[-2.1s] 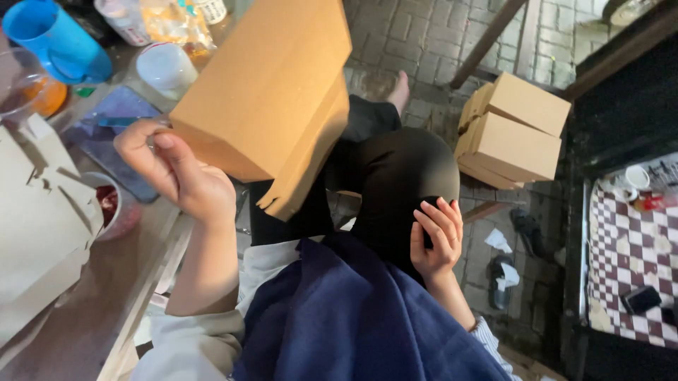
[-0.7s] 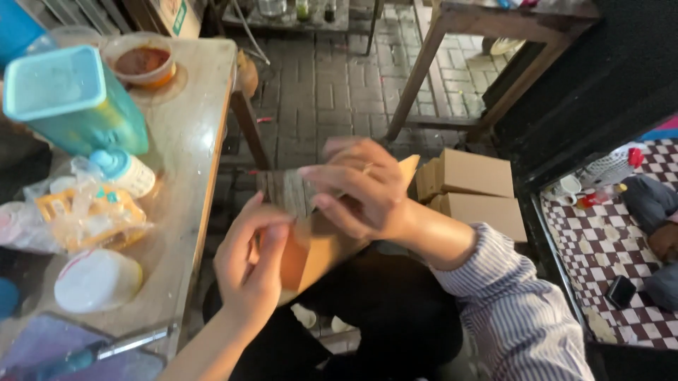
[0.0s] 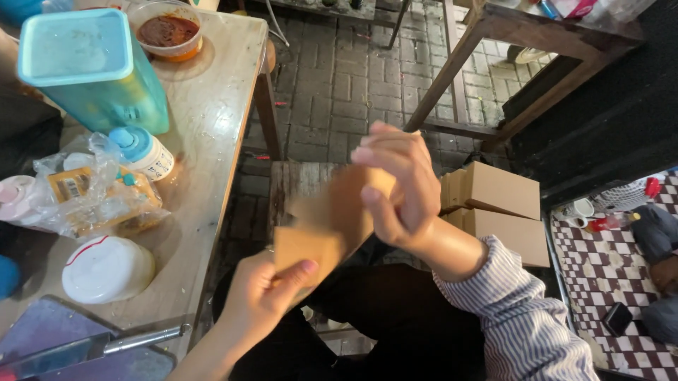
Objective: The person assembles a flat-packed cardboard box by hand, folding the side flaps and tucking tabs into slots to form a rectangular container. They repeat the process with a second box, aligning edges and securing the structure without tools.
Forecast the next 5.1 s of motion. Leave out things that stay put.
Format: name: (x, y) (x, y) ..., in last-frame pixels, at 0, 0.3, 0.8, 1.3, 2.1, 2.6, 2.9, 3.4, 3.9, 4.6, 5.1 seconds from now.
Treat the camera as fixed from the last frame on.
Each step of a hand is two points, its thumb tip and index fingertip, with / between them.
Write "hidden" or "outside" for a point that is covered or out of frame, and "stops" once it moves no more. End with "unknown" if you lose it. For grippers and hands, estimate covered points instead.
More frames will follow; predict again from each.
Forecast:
brown cardboard box: (334, 217) (283, 198) (259, 208) (254, 191) (250, 204) (245, 198) (249, 190) (260, 177) (262, 177) (288, 208) (295, 232)
left hand: (312, 266)/(318, 263) (270, 246)/(272, 275) (271, 252)/(278, 241) (265, 206)/(259, 191) (292, 261)/(291, 256) (281, 240)/(274, 231) (288, 238)/(280, 221) (298, 243)/(290, 227) (298, 241)/(292, 224) (299, 237)/(309, 222) (288, 218)/(282, 232)
right hand: (372, 183)/(362, 155) (289, 263)/(306, 164) (276, 264)/(276, 171) (294, 238)/(280, 216) (311, 246)/(336, 235) (317, 223)/(317, 206) (315, 219)/(323, 212) (312, 223)/(324, 222) (309, 220)/(321, 220) (297, 207)/(297, 171) (310, 201)/(286, 183)

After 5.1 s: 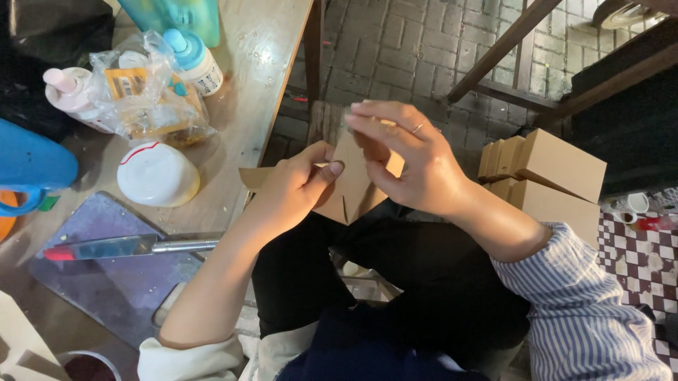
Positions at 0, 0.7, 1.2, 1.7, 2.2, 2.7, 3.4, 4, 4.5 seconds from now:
brown cardboard box: (347, 180) (336, 193) (355, 163) (352, 139) (331, 89) (338, 95) (333, 134) (286, 137) (288, 114)
left hand: (340, 164)/(330, 178) (328, 163)/(326, 187) (344, 162)/(338, 167) (346, 182)/(339, 189) (334, 189)/(344, 203) (343, 187)/(357, 145) (296, 158)/(310, 133) (307, 152)/(311, 137) (329, 168)/(325, 156)
right hand: (370, 148)/(352, 121) (364, 172)/(338, 164) (356, 174)/(362, 133) (372, 198)/(371, 159) (441, 89)/(430, 47) (403, 120)/(444, 71) (396, 170)/(366, 130) (410, 161)/(380, 109) (357, 167)/(371, 152)

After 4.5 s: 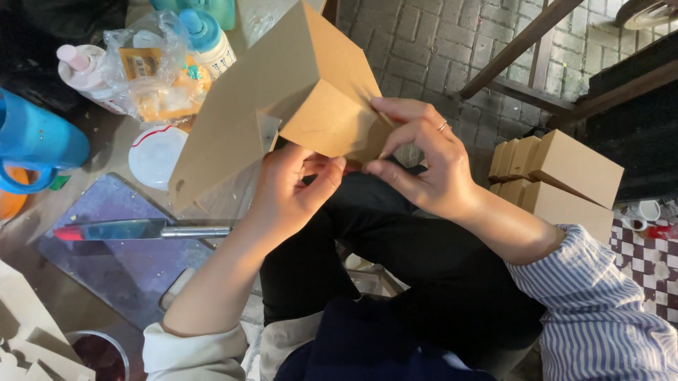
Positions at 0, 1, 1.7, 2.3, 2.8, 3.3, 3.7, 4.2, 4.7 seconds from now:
brown cardboard box: (302, 106) (313, 114) (318, 105) (330, 119) (343, 141) (375, 142) (377, 144) (368, 171) (348, 166)
left hand: (341, 164)/(337, 151) (345, 168)/(346, 158) (351, 176)/(355, 166) (348, 174)/(350, 164) (348, 195)/(350, 187) (354, 181)/(362, 150) (358, 166)/(364, 141) (359, 154)/(350, 162) (352, 152)/(345, 166)
right hand: (371, 165)/(386, 150) (387, 150)/(398, 144) (375, 157)/(390, 162) (385, 151)/(394, 157) (362, 181)/(356, 142) (372, 157)/(409, 133) (396, 140)/(421, 111) (392, 131)/(382, 138) (397, 144)/(372, 147)

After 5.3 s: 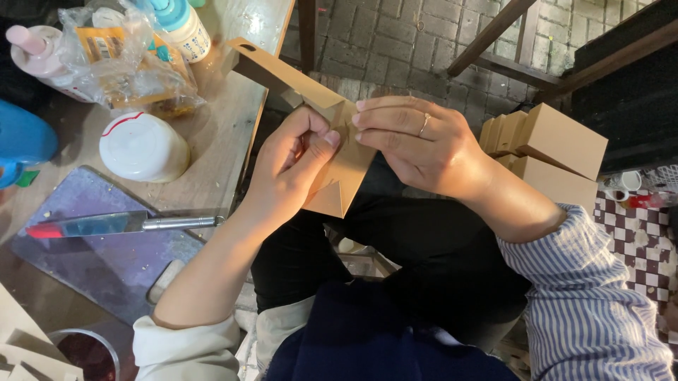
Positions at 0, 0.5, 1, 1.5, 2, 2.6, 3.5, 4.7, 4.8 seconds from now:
brown cardboard box: (334, 143) (334, 137) (341, 140) (360, 167) (277, 91) (134, 34) (202, 159) (201, 154) (203, 162)
left hand: (334, 136)/(321, 154) (341, 137)/(322, 153) (346, 136)/(328, 153) (350, 130)/(364, 112) (349, 150)/(355, 129) (259, 109)/(239, 88) (264, 114)/(254, 111) (258, 100)/(259, 103) (256, 99)/(258, 105)
right hand: (374, 128)/(361, 139) (373, 141)/(366, 141) (362, 141)/(376, 127) (355, 128)/(358, 106) (340, 136)/(342, 97) (301, 58)/(303, 25) (283, 88)/(279, 72) (270, 86)/(276, 81) (268, 91)/(272, 85)

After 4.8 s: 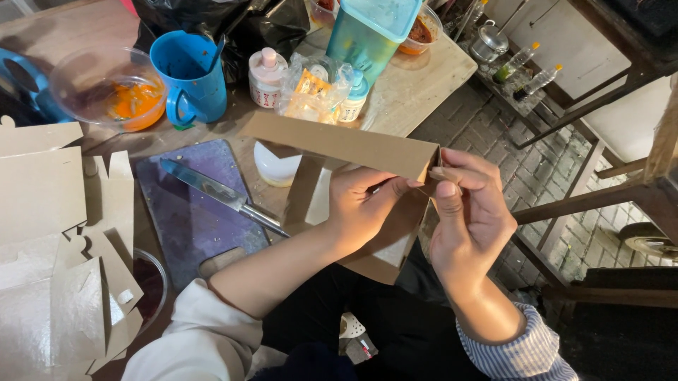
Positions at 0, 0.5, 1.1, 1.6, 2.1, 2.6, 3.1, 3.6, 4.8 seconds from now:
brown cardboard box: (355, 190) (353, 191) (357, 191) (358, 178) (403, 169) (461, 200) (423, 200) (445, 223) (477, 229)
left hand: (416, 174)/(414, 178) (422, 176)/(421, 179) (414, 170)/(415, 178) (408, 171)/(409, 173) (424, 164)/(409, 172) (396, 137)/(388, 100) (399, 138)/(395, 130) (444, 181)/(441, 169) (461, 207)/(465, 188)
right hand: (443, 177)/(438, 173) (450, 177)/(440, 173) (428, 184)/(430, 168) (403, 192)/(421, 171) (401, 188)/(447, 159) (549, 193)/(577, 154) (552, 178)/(597, 163) (470, 188)/(474, 190) (466, 202)/(471, 196)

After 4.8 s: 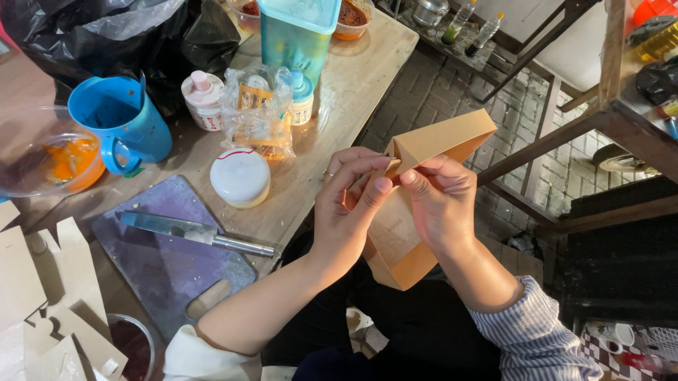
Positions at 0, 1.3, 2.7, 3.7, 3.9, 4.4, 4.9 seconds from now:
brown cardboard box: (413, 196) (424, 194) (389, 166) (391, 143) (391, 110) (400, 105) (370, 106)
left hand: (385, 180)/(389, 160) (397, 193)/(390, 183) (369, 163)/(356, 155) (382, 182)/(336, 132) (331, 140)/(296, 101) (344, 138)/(258, 78) (349, 158)/(302, 84)
right hand: (402, 172)/(406, 165) (400, 180)/(405, 164) (435, 164)/(429, 140) (423, 153)/(441, 180) (516, 140)/(530, 93) (471, 145)/(548, 95) (396, 192)/(466, 148)

